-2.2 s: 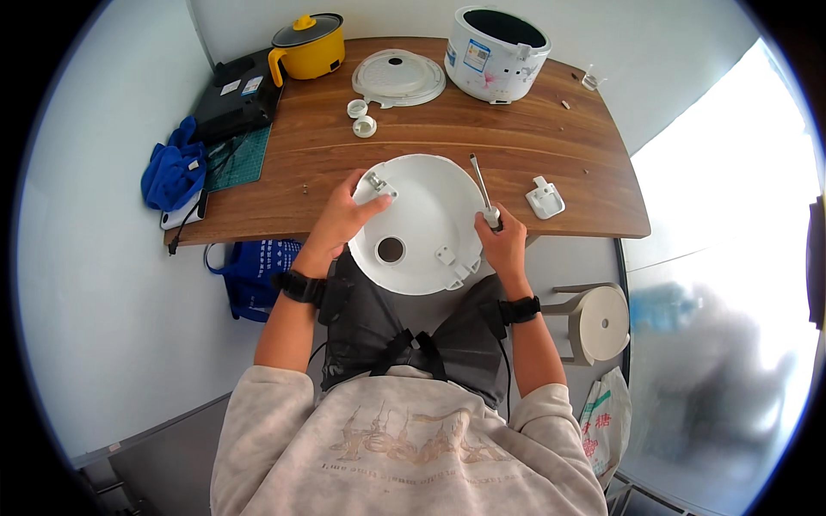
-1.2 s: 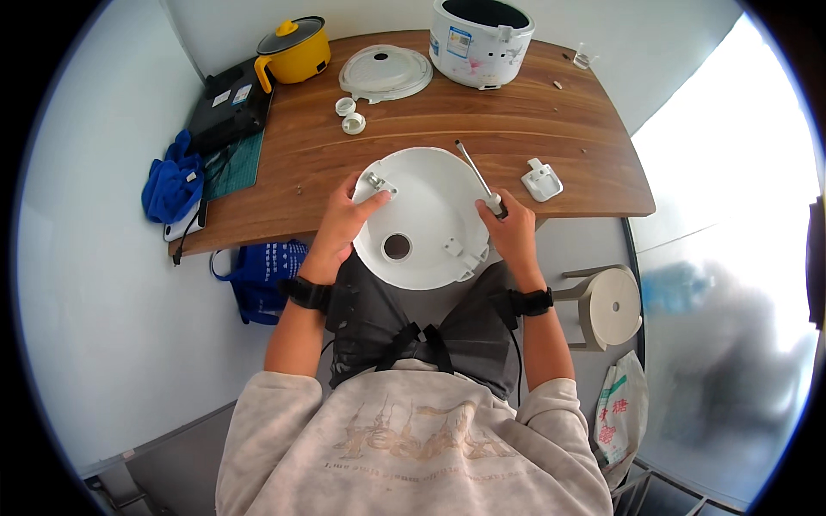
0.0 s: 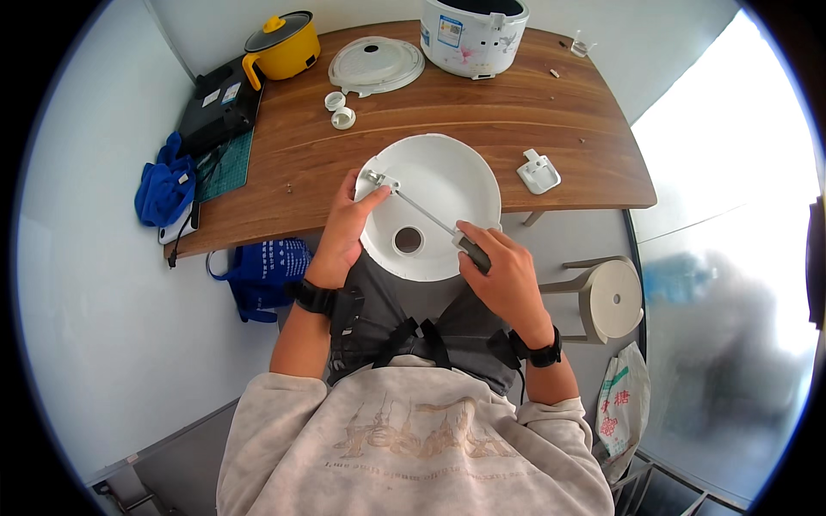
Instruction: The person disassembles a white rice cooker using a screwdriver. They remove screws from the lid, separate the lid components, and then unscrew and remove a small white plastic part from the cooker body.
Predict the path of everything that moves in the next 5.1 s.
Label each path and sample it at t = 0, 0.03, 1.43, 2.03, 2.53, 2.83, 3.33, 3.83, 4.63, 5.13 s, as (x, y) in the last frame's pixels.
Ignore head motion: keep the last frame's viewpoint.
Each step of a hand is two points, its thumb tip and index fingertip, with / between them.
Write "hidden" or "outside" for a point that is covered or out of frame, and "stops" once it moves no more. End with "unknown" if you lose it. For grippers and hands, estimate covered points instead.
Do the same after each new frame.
white round rice cooker lid shell: (429, 206) (428, 206) (429, 202) (402, 161) (403, 166) (410, 175) (407, 179) (408, 180) (408, 179) (400, 171)
screwdriver with gray handle: (447, 230) (446, 230) (466, 221) (439, 234) (435, 226) (439, 228) (457, 209) (453, 208) (456, 208) (439, 243)
left hand: (389, 187)/(382, 173) (389, 187)/(382, 173) (387, 202)/(383, 167) (381, 189)/(350, 153) (368, 174)/(344, 151) (378, 180)/(351, 153) (376, 183)/(350, 156) (377, 183)/(351, 157) (380, 187)/(355, 160) (373, 185)/(353, 161)
right hand: (466, 258)/(462, 226) (465, 257)/(461, 226) (502, 245)/(483, 211) (456, 278)/(448, 236) (452, 258)/(437, 223) (462, 253)/(451, 233) (490, 235)/(476, 208) (494, 231)/(474, 210) (495, 231)/(476, 205) (466, 254)/(436, 255)

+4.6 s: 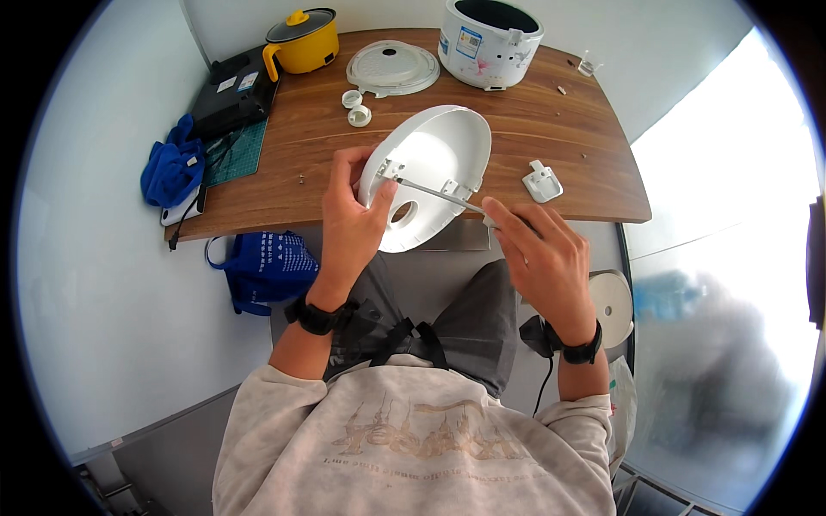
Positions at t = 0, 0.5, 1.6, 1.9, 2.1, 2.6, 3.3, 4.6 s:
screwdriver with gray handle: (470, 206) (452, 238) (462, 221) (466, 218) (466, 217) (445, 248) (461, 225) (460, 228)
right hand: (504, 231)/(489, 204) (477, 250)/(447, 250) (487, 249)/(483, 221) (493, 245)/(488, 214) (495, 243)/(490, 212) (466, 256)/(441, 270) (480, 250)/(483, 221) (478, 254)/(479, 223)

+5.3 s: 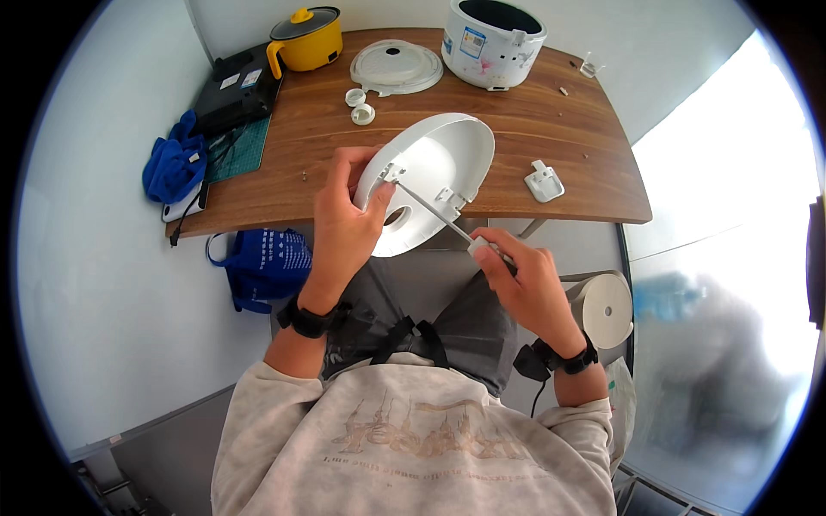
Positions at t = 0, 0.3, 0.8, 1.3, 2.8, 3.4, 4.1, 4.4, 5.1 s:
white round rice cooker lid shell: (426, 183) (421, 173) (423, 191) (423, 194) (418, 191) (416, 169) (434, 205) (427, 214) (428, 218)
screwdriver with gray handle: (461, 232) (448, 243) (467, 221) (463, 223) (448, 229) (451, 237) (477, 217) (468, 229) (463, 232)
left hand: (396, 184)/(377, 156) (389, 179)/(372, 150) (389, 181)/(370, 151) (382, 180)/(379, 151) (377, 173)/(378, 148) (380, 165)/(376, 133) (393, 184)/(399, 167) (388, 180)/(400, 169) (389, 173)/(402, 172)
right hand: (475, 255)/(475, 238) (479, 244)/(445, 267) (485, 248)/(494, 227) (478, 254)/(490, 231) (463, 260)/(466, 228) (469, 240)/(443, 246) (491, 247)/(496, 223) (485, 253)/(488, 228) (478, 251)/(479, 227)

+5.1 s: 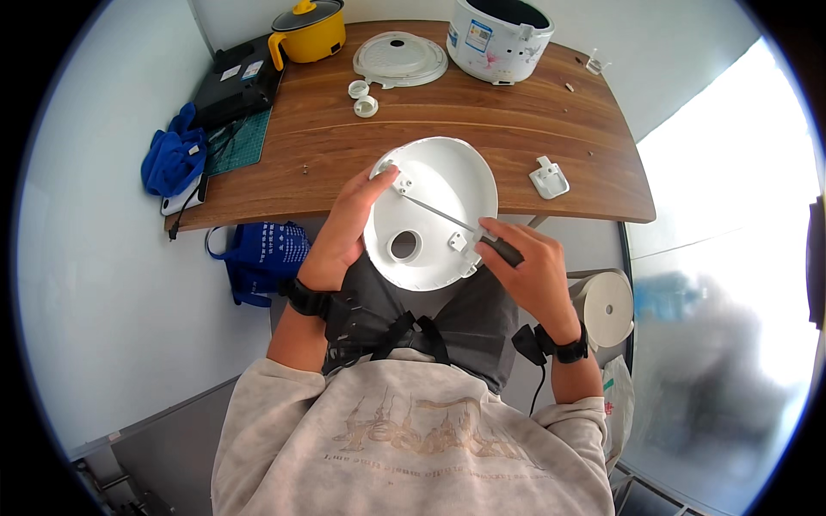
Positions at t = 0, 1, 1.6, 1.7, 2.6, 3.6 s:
white round rice cooker lid shell: (431, 213) (427, 222) (420, 195) (423, 193) (429, 213) (430, 229)
screwdriver with gray handle: (467, 228) (469, 238) (449, 252) (450, 251) (468, 236) (480, 233)
left hand: (392, 167)/(406, 165) (405, 188)/(411, 182) (394, 208)/(397, 160) (384, 211)/(397, 153) (386, 215)/(399, 165) (379, 224)/(403, 173)
right hand: (482, 248)/(484, 223) (492, 264)/(488, 237) (473, 261)/(444, 272) (472, 260)/(442, 272) (493, 262)/(489, 235) (526, 259)/(498, 231)

